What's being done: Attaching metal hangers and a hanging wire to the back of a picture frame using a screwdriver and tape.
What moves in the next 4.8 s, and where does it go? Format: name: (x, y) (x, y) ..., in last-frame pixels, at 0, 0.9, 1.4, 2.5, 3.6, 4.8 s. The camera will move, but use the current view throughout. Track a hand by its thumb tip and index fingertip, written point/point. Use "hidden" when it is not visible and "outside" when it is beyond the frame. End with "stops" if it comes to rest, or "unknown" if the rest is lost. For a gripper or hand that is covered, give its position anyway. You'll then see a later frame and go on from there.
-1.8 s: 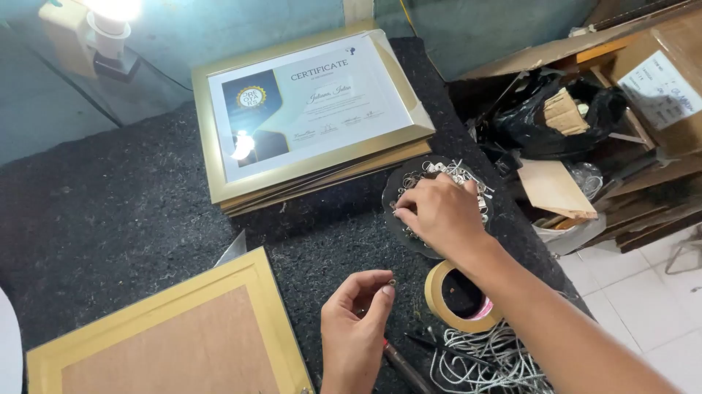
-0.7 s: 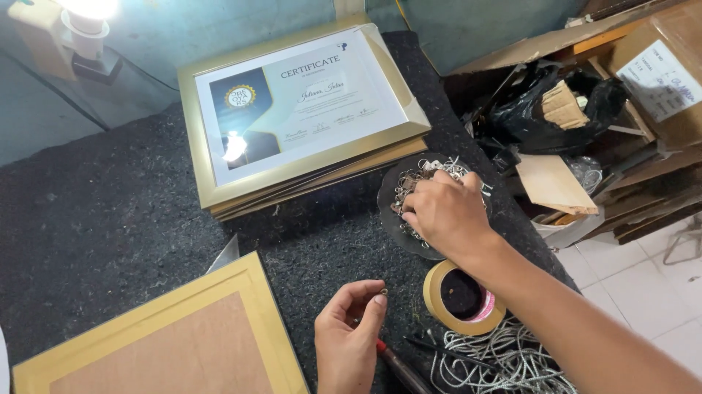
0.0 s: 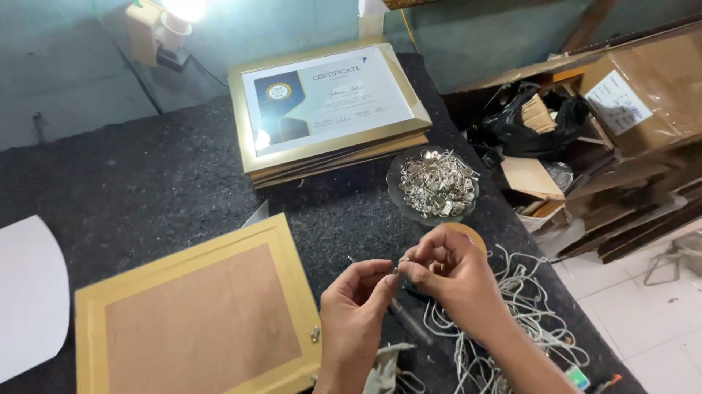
screwdriver with red and clear handle: (401, 314) (401, 314) (401, 314) outside outside outside
small metal ring hanger: (396, 269) outside outside outside outside outside
left hand: (397, 276)/(394, 268) outside outside outside outside outside
right hand: (404, 268)/(421, 260) outside outside outside outside outside

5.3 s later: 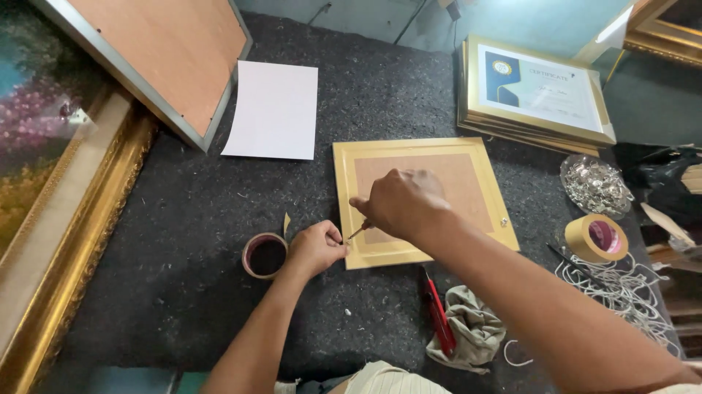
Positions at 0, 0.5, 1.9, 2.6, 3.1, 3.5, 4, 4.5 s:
screwdriver with red and clear handle: (364, 225) (365, 225) (354, 225) (356, 228) (352, 227) (350, 227) (359, 223) (365, 221)
left hand: (348, 253)/(341, 244) (359, 251)/(347, 237) (351, 239)/(347, 238) (344, 245)/(344, 240) (347, 244)/(348, 236) (346, 246)/(333, 218) stops
right hand: (355, 204)/(382, 224) (385, 220)/(372, 228) (365, 226)/(370, 223) (358, 224)/(372, 221) (352, 217)/(365, 227) (352, 210)/(356, 218) (379, 218)/(355, 199) (383, 222)/(367, 188)

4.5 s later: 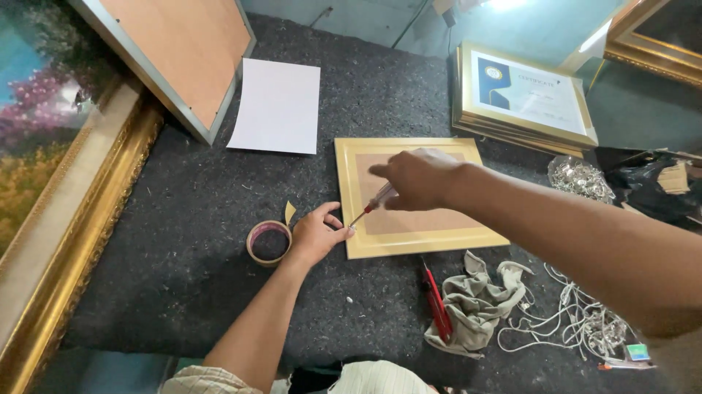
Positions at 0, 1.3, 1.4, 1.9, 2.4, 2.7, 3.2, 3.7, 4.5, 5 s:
screwdriver with red and clear handle: (372, 205) (367, 206) (371, 205) (372, 203) (365, 202) (365, 201) (365, 199) (368, 199) (361, 210) (358, 208)
right hand: (389, 205)/(373, 174) (371, 190)/(370, 191) (377, 183)/(391, 195) (371, 184)/(388, 193) (366, 177)/(368, 182) (388, 185)/(368, 196) (389, 178)/(367, 180) (373, 184)/(374, 170) (371, 204)/(364, 210) (375, 185)/(363, 202)

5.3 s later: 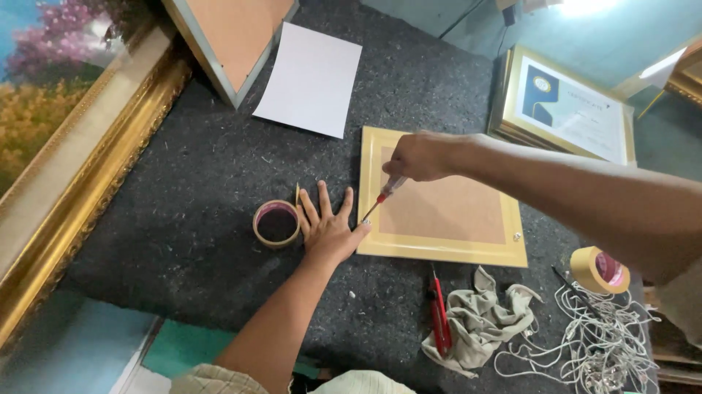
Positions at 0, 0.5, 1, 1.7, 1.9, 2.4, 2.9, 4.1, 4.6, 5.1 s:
screwdriver with red and clear handle: (382, 197) (376, 194) (377, 203) (368, 212) (376, 203) (378, 206) (369, 205) (410, 241) (571, 322) (557, 290)
left hand: (369, 223)/(348, 191) (366, 224)/(353, 192) (367, 224)/(353, 194) (363, 223)/(350, 193) (358, 224)/(349, 193) (357, 226)/(346, 196) (358, 226)/(346, 196) (369, 261)/(352, 200) (479, 282)/(476, 250) (580, 303)/(569, 275)
right hand: (388, 167)/(395, 180) (378, 178)/(373, 180) (393, 194)/(378, 204) (367, 206)/(371, 210) (375, 183)/(373, 181) (379, 185)/(385, 194) (376, 195)/(359, 201) (440, 246)/(424, 286) (583, 341)/(569, 329) (634, 324)/(622, 316)

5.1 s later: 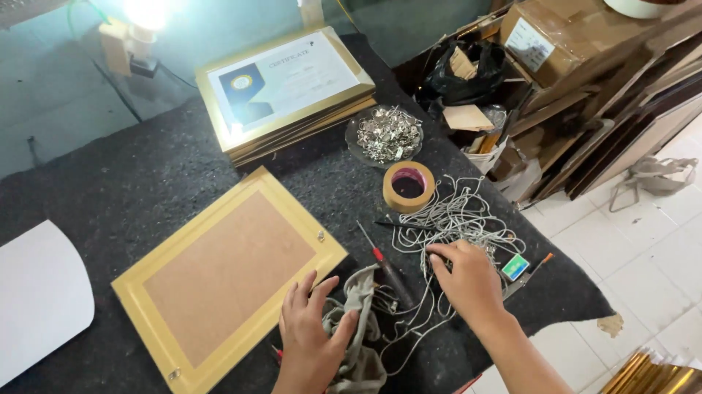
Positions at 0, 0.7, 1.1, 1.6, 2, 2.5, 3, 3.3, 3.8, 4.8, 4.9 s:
length of white hanging cord: (439, 254) (423, 253) (422, 277) (379, 297) (420, 264) (432, 266) (332, 259) (351, 258) (403, 202) (244, 318) (242, 325)
left hand: (353, 308)/(339, 279) (429, 267)/(420, 257) (419, 291)/(420, 292) (339, 290)/(350, 296) (279, 264)/(287, 268) (418, 318)/(405, 234) (312, 265)/(321, 293) (316, 263)/(335, 274) (314, 271)/(308, 258) (31, 357)/(59, 357) outside/(20, 387)
right hand: (432, 256)/(428, 250) (425, 254)/(426, 253) (422, 280)/(422, 279) (409, 327)/(413, 320) (580, 280)/(571, 276) (448, 282)/(443, 282) (614, 233)/(616, 252) (380, 296)/(376, 265) (497, 189)/(471, 159) (399, 243)/(392, 243) (423, 224)/(420, 225)

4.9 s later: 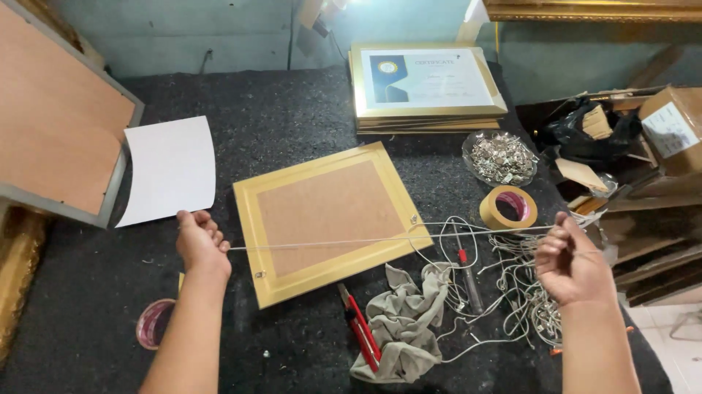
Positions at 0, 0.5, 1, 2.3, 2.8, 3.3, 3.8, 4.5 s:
length of white hanging cord: (384, 239) (347, 259) (325, 257) (277, 278) (305, 259) (292, 267) stops
left hand: (182, 212)/(204, 218) (305, 253)/(305, 247) (303, 277)/(300, 278) (268, 280)/(272, 272) (245, 271)/(245, 264) (256, 280)/(257, 270) (253, 281)/(256, 272) (249, 282)/(249, 267)
right hand: (566, 216)/(561, 217) (374, 238)/(367, 243) (338, 268)/(330, 289) (262, 291)/(263, 258) (269, 274)/(278, 274) (263, 265)/(271, 266) (249, 271)/(258, 274) (259, 273)/(270, 275)

